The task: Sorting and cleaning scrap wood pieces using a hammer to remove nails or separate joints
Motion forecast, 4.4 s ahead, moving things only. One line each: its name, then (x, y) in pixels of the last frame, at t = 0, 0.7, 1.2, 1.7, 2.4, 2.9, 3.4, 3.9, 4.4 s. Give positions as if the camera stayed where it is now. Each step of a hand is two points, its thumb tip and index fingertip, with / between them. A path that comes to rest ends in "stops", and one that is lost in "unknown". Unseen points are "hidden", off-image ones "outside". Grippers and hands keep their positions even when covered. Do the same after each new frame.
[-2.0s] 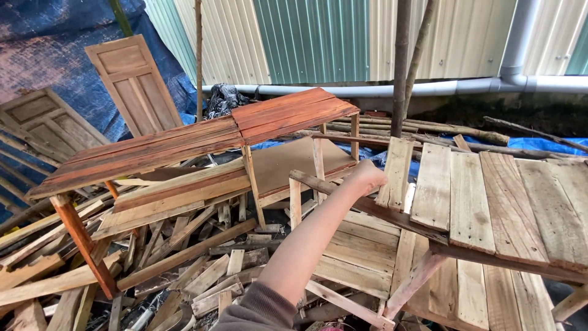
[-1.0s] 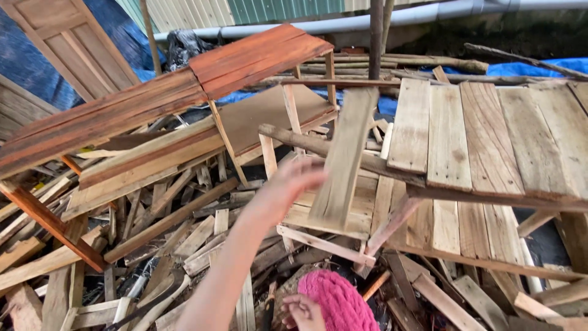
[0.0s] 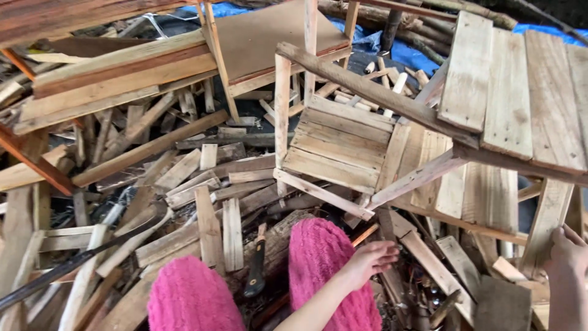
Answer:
pale plank with nail holes: (547, 225) (537, 224) (532, 223) (540, 226) (539, 221) (534, 218) (517, 211) hidden hidden
left hand: (387, 247)/(394, 243) (357, 227)/(379, 237) (360, 230)/(381, 240) (361, 231)/(380, 242) (361, 231)/(381, 242) (360, 231)/(379, 241) (360, 226)/(376, 234) (300, 221)/(311, 210) (176, 251)/(177, 253)
right hand: (560, 228)/(562, 221) (551, 212)/(554, 207) (544, 211)/(546, 206) (556, 209)/(556, 202) (547, 207)/(551, 200) (541, 210)/(547, 202) (531, 252)/(527, 232) (336, 265)/(335, 246) (240, 228)/(233, 221)

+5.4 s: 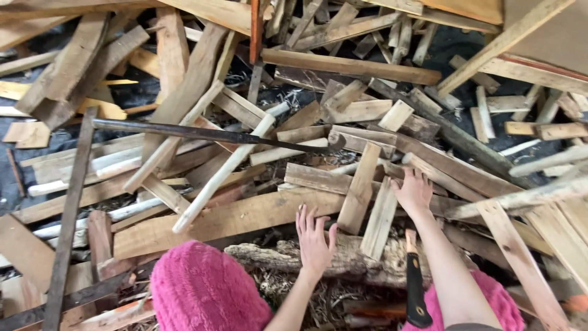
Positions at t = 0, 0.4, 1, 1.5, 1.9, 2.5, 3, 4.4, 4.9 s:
slat nailed to a pale stick: (443, 179) (435, 183) (450, 187) (435, 228) (414, 225) stops
dark board with attached stick: (354, 98) (354, 98) (354, 98) (354, 98) (354, 98) (354, 98) (364, 100) (396, 129) (396, 129)
short weathered plank: (363, 110) (363, 110) (363, 110) (363, 110) (363, 110) (363, 110) (392, 99) hidden hidden
left hand: (335, 226)/(327, 220) (331, 224)/(327, 221) (328, 220)/(325, 215) (328, 221)/(325, 215) (333, 223)/(329, 213) (322, 225)/(322, 217) (325, 225)/(326, 215) (322, 240)/(325, 234) (319, 242)/(322, 233)
right hand: (393, 182)/(405, 168) (413, 179)/(409, 170) (486, 187)/(486, 180) (509, 189)/(502, 182) (434, 153)/(458, 124) (384, 118)/(383, 93) (408, 109)/(408, 114) unknown

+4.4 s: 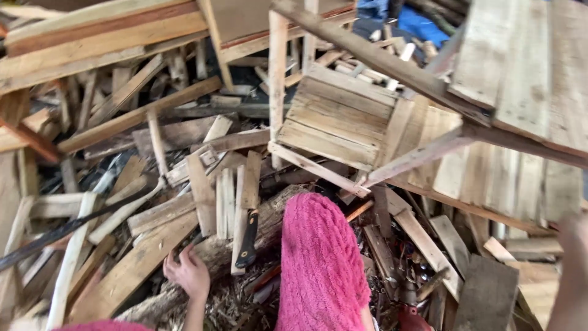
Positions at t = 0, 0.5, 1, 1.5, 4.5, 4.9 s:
short weathered plank: hidden hidden (538, 216) (384, 275) (378, 273) hidden
left hand: (192, 253)/(191, 247) (193, 256)/(191, 248) (194, 257)/(187, 247) (193, 254)/(179, 243) (184, 254)/(179, 245) (253, 249)/(264, 231)

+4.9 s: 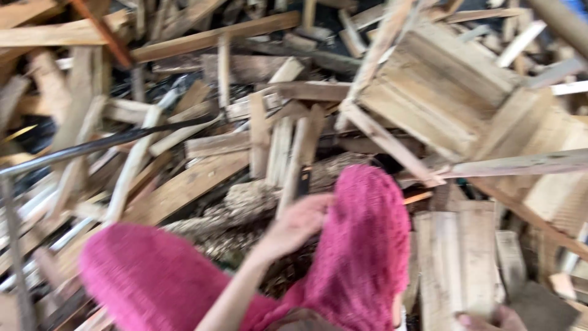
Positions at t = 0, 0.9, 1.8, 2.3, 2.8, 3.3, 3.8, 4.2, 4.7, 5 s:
bundle of pale planks: (457, 267) (337, 231) (206, 230) (116, 209) (151, 150) (131, 146) (136, 147) (130, 147) (123, 159) (126, 158)
short brown plank: hidden hidden hidden hidden (348, 197) (242, 177) (290, 183) (276, 157) (314, 145) (296, 137)
black metal crowbar: (106, 143) (106, 143) (106, 143) (106, 143) (53, 149) (56, 144) (76, 152) (65, 202) (102, 246) (102, 246)
left hand: (315, 211)/(330, 196) (332, 222)/(333, 207) (189, 226)/(175, 224) (101, 202)/(80, 199) (134, 148)/(145, 152) (125, 145)/(126, 145) (129, 144)/(111, 148) (104, 145)/(111, 155) (115, 156)/(107, 157) (116, 156)/(109, 156)
right hand: (467, 320)/(467, 310) (347, 272)/(350, 262) unknown

